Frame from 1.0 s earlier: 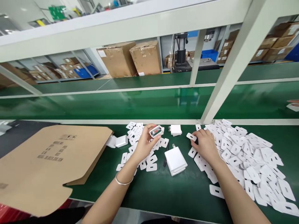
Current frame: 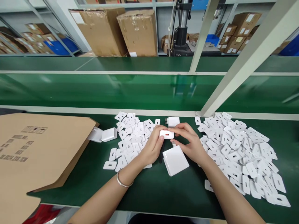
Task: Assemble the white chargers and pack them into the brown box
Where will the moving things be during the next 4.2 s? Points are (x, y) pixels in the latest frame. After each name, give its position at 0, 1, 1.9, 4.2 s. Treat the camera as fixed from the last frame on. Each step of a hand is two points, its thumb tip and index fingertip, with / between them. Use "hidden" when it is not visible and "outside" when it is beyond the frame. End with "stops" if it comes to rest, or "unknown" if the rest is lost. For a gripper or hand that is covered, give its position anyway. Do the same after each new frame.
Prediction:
white charger: (166, 134) (168, 134) (143, 128) (140, 146)
white slotted cover plate: (167, 134) (169, 133) hidden (171, 130)
black tweezers: (162, 157) (162, 157) (161, 150) hidden
left hand: (163, 135)/(169, 131) (167, 135)/(169, 131) (136, 126)/(146, 126) (146, 141)/(146, 136)
right hand: (172, 139)/(167, 130) (173, 134)/(169, 131) (168, 141)/(161, 143) unknown

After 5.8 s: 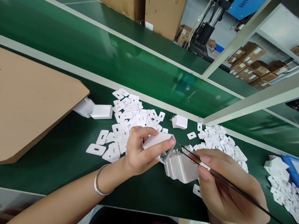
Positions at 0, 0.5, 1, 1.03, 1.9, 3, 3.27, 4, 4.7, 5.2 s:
white charger: (159, 146) (159, 147) (164, 138) (164, 137) (164, 130) (165, 129) (164, 132) (163, 128) (167, 131) (175, 157)
white slotted cover plate: (192, 135) (192, 135) (192, 135) (192, 135) (193, 137) (164, 127) (162, 134) (159, 130) (165, 138) (166, 165)
black tweezers: hidden (213, 186) (266, 151) (267, 148) (186, 138) stops
left hand: (165, 140)/(171, 140) (165, 142)/(174, 138) (165, 135)/(172, 127) (165, 135)/(171, 126) (167, 133)/(166, 126) (160, 130)/(165, 124) (160, 138)/(166, 127) (158, 130)/(170, 118) (162, 140)/(172, 125) (164, 174)/(182, 153)

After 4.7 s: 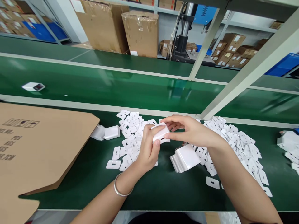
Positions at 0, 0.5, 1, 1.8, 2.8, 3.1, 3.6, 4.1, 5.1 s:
white charger: (160, 132) (164, 147) (212, 214) (191, 203) (188, 202) (188, 201) (192, 206) (194, 198) (195, 158)
white slotted cover plate: (162, 138) (162, 155) (195, 212) (184, 202) (182, 203) (181, 205) (186, 213) hidden hidden
brown cardboard box with lid: (40, 151) (40, 151) (40, 151) (40, 151) (40, 151) (40, 151) (40, 151) (40, 151) outside
left hand: (158, 139)/(164, 126) (158, 158)/(168, 142) outside/(212, 198) (184, 211)/(192, 192) (186, 210)/(190, 195) (181, 206)/(190, 195) (191, 222)/(192, 196) (192, 199)/(183, 183) outside
right hand: (163, 136)/(158, 126) (162, 162)/(162, 136) (208, 216)/(204, 175) (193, 199)/(184, 185) (187, 205)/(181, 188) (189, 205)/(182, 186) (198, 209)/(185, 188) (223, 201)/(212, 183) (181, 166)/(195, 152)

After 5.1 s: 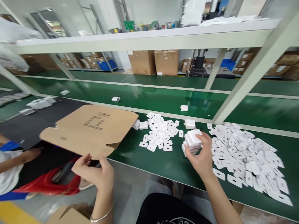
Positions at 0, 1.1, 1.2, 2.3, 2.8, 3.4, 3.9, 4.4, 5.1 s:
brown cardboard box with lid: (91, 131) (94, 119) (96, 119) (102, 119) (105, 116) (103, 120) (102, 122) (100, 121) (99, 117)
left hand: (104, 156)/(92, 153) (118, 101)/(101, 84) (127, 104)/(115, 89) (133, 111)/(133, 104) (133, 110)/(134, 104) (132, 114)/(133, 107) (131, 115)/(132, 108) (127, 111)/(126, 104) (122, 126)/(117, 120)

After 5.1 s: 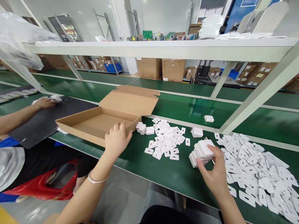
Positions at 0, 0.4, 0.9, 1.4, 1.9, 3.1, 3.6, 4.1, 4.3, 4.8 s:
white charger: (206, 147) (206, 147) (208, 148) (160, 146) (115, 135) hidden hidden hidden hidden hidden
stack of white chargers: (204, 151) (204, 151) (205, 151) (158, 147) (117, 138) hidden hidden (103, 116) stops
left hand: (130, 130)/(125, 124) (129, 141)/(124, 132) (130, 140)/(126, 132) (120, 137)/(126, 131) (111, 136)/(121, 129) unknown
right hand: (198, 157)/(207, 145) (197, 157)/(207, 145) (200, 156)/(209, 146) (154, 149)/(158, 146) (121, 140)/(110, 140) (112, 154)/(117, 143) (110, 154)/(116, 144) unknown

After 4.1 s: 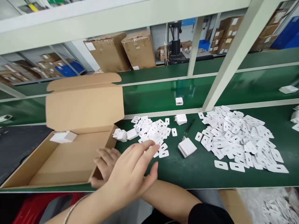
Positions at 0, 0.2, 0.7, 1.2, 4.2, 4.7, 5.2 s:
stack of white chargers: (187, 147) (187, 147) (189, 147) (195, 159) hidden hidden (90, 136)
white charger: (5, 118) (5, 118) (5, 118) (5, 118) (5, 118) (189, 101) (189, 148)
left hand: (150, 160)/(159, 149) (149, 187)/(156, 186) (187, 148)/(180, 140) (202, 169)/(183, 141) unknown

